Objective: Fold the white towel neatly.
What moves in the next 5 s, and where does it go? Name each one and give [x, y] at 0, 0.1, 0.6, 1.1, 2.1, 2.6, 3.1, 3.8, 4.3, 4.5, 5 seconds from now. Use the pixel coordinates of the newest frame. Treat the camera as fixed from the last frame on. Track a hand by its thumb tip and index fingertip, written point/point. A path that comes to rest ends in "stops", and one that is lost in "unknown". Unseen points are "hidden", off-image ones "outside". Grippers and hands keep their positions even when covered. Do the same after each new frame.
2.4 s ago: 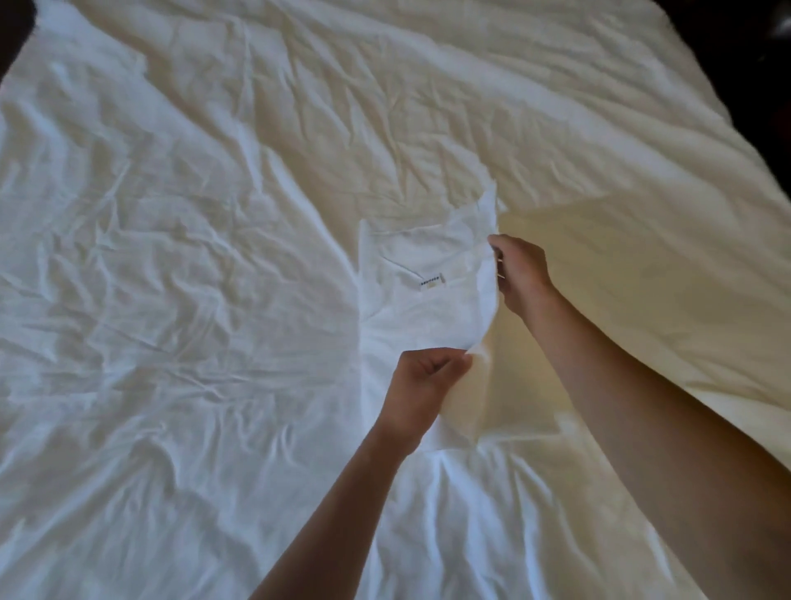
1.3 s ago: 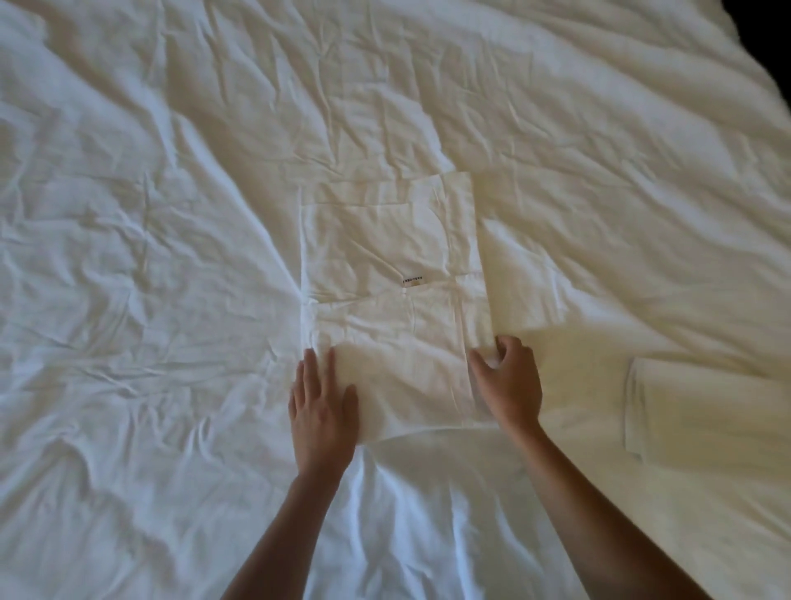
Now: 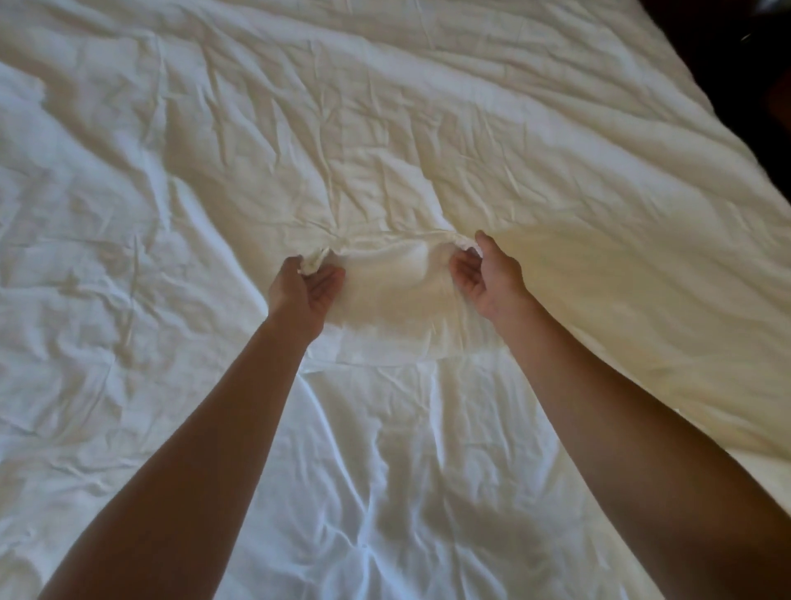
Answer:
white towel: [398, 301] [393, 298] [388, 306] [389, 303] [685, 524] outside outside outside outside outside outside
left hand: [305, 258]/[323, 262] [309, 253]/[322, 263] [321, 325]/[309, 352] [323, 306]/[314, 324] [581, 479]/[591, 469] outside/[554, 590] outside outside outside outside outside
right hand: [471, 234]/[464, 249] [462, 238]/[458, 252] [446, 309]/[463, 318] [449, 304]/[468, 310] outside outside outside outside outside outside outside

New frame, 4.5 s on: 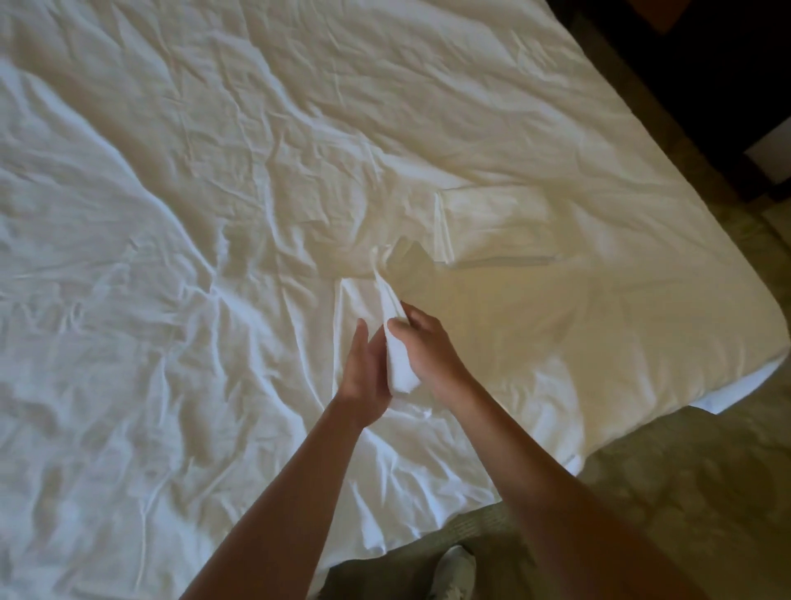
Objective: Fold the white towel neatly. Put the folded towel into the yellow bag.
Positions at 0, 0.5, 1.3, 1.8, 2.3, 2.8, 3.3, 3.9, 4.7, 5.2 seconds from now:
white towel: [389, 334] [379, 329] [378, 335] [488, 291] [507, 228] [503, 211] [497, 221] [546, 232] outside outside
left hand: [373, 325]/[409, 324] [357, 318]/[359, 326] [344, 355]/[344, 357] [447, 278]/[448, 293] [466, 201]/[467, 207] [477, 192]/[443, 197] [474, 202]/[464, 217] [520, 205]/[502, 226] outside outside
right hand: [392, 328]/[378, 321] [390, 337]/[383, 330] [399, 347]/[407, 331] [521, 277]/[521, 269] [562, 215]/[562, 198] [557, 218]/[554, 230] [522, 215]/[535, 243] [596, 218]/[586, 239] outside outside

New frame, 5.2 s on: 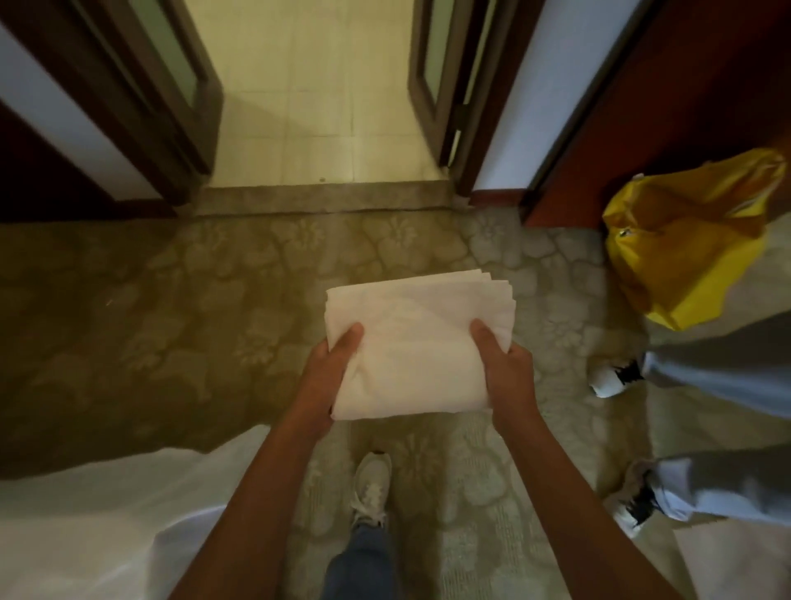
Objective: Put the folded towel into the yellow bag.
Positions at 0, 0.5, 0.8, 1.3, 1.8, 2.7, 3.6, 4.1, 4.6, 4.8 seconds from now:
white towel: [417, 346] [520, 212] [617, 198] [738, 159] [762, 153] outside [772, 230] [745, 215] [750, 222] [755, 224]
yellow drawstring bag: [690, 238] [690, 238] [690, 238] [690, 238] [690, 238] [690, 238] [690, 238] [690, 238] [690, 238] [626, 250]
left hand: [360, 327]/[367, 330] [484, 182]/[485, 193] [587, 165]/[583, 173] [728, 135]/[690, 158] [744, 144]/[730, 144] outside/[778, 181] [757, 218]/[750, 217] [735, 204]/[720, 211] [684, 218]/[661, 226] [689, 211]/[675, 226]
right hand: [473, 323]/[466, 336] [575, 204]/[567, 219] [670, 192]/[654, 216] [750, 166]/[732, 183] [778, 160]/[785, 158] outside outside/[782, 233] [758, 218]/[753, 217] [764, 219]/[762, 218] [769, 219]/[768, 220]

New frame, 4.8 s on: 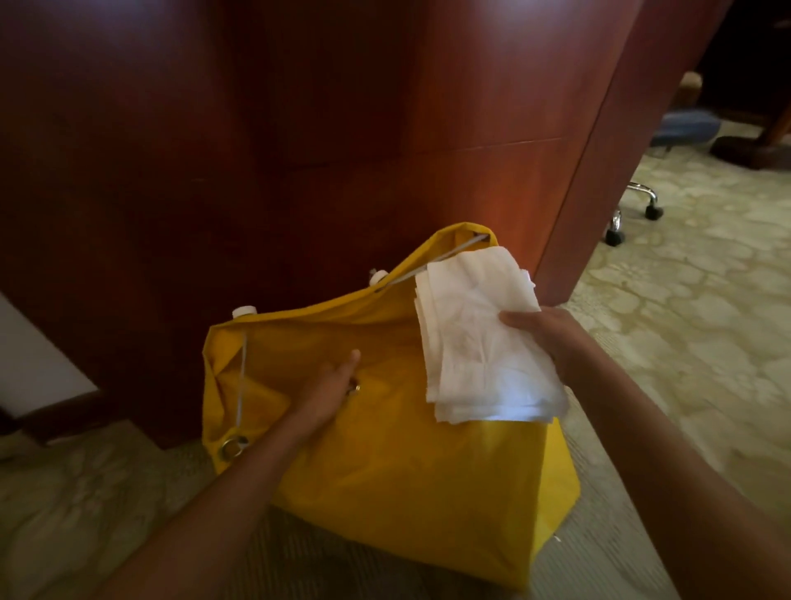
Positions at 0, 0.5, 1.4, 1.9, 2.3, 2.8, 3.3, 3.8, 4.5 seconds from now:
white towel: [486, 336] [457, 280] [488, 376] [484, 391] [490, 366] [402, 404] [393, 443] [380, 415] [403, 432]
yellow drawstring bag: [389, 414] [399, 428] [405, 431] [406, 432] [400, 425] [399, 450] [393, 447] [401, 444] [411, 444]
left hand: [362, 349]/[364, 383] [376, 360]/[395, 363] [320, 342]/[305, 309] [338, 351]/[334, 340] [343, 301]/[326, 328] [331, 276]/[336, 291] [307, 273]/[318, 290] [333, 291]/[326, 319] [339, 296]/[332, 329]
right hand: [500, 320]/[503, 321] [486, 279]/[480, 285] [511, 350]/[509, 352] [511, 358]/[508, 362] [524, 341]/[503, 347] [436, 376]/[435, 371] [432, 413]/[445, 411] [417, 396]/[409, 402] [441, 410]/[471, 410]

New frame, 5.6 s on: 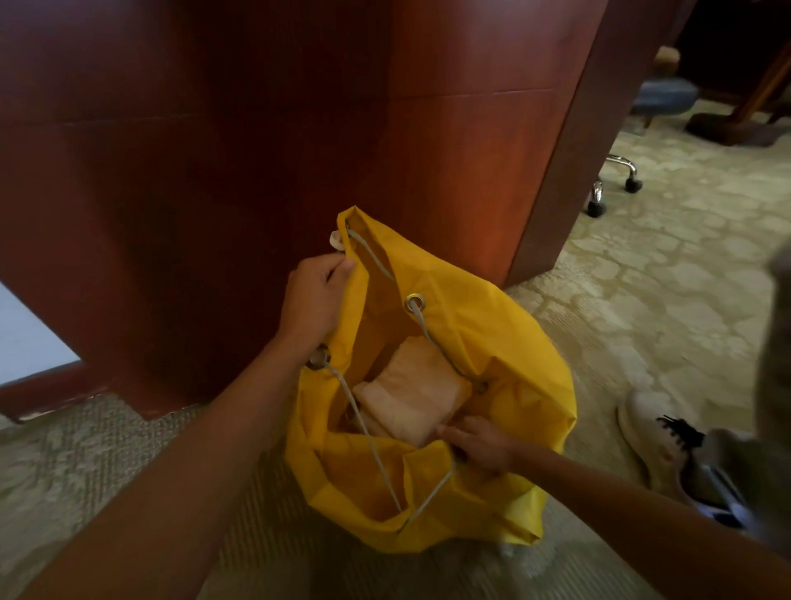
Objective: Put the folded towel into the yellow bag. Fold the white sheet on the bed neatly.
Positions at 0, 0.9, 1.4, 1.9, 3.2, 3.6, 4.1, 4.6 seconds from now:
yellow drawstring bag: [424, 398] [408, 400] [397, 389] [364, 369] [364, 369] [364, 369] hidden hidden
left hand: [350, 257]/[342, 290] [315, 250]/[320, 275] [311, 262]/[316, 270] [267, 169]/[253, 153] unknown
right hand: [437, 427]/[453, 450] [421, 369]/[440, 380] [380, 299]/[396, 311] [340, 172]/[341, 126] unknown

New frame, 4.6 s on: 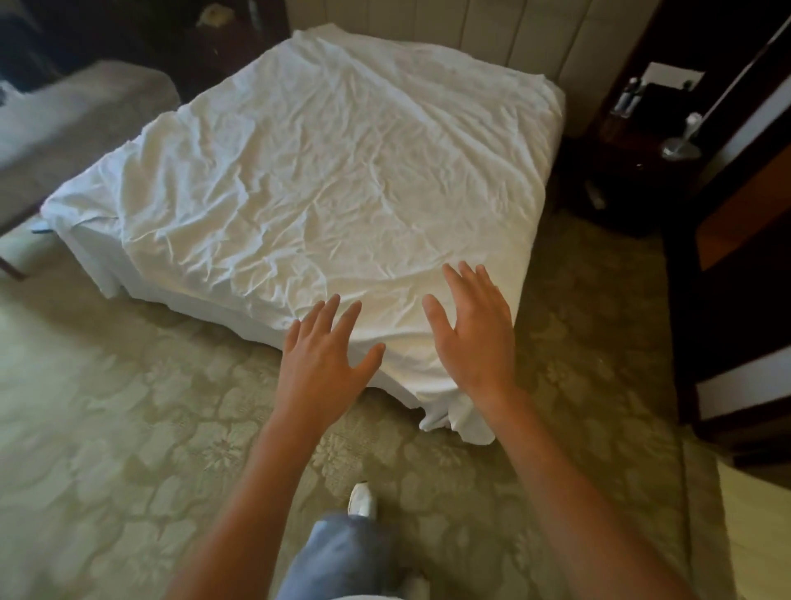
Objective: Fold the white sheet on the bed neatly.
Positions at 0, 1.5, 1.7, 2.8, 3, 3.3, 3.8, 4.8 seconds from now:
white bed sheet: [334, 192] [334, 192] [417, 295] [422, 304] [427, 308] [432, 307] [454, 289] [453, 280]
left hand: [382, 341]/[355, 297] [437, 370]/[420, 384] [435, 378]/[427, 383] [493, 411]/[485, 409] [493, 408]/[494, 405] [489, 411]/[487, 405] [530, 395]/[546, 405] [533, 384]/[542, 384]
right hand: [430, 294]/[446, 263] [473, 367]/[493, 346] [471, 367]/[490, 348] [492, 391]/[489, 396] [500, 400]/[495, 411] [511, 398]/[504, 400] [540, 378]/[548, 395] [557, 372]/[555, 384]

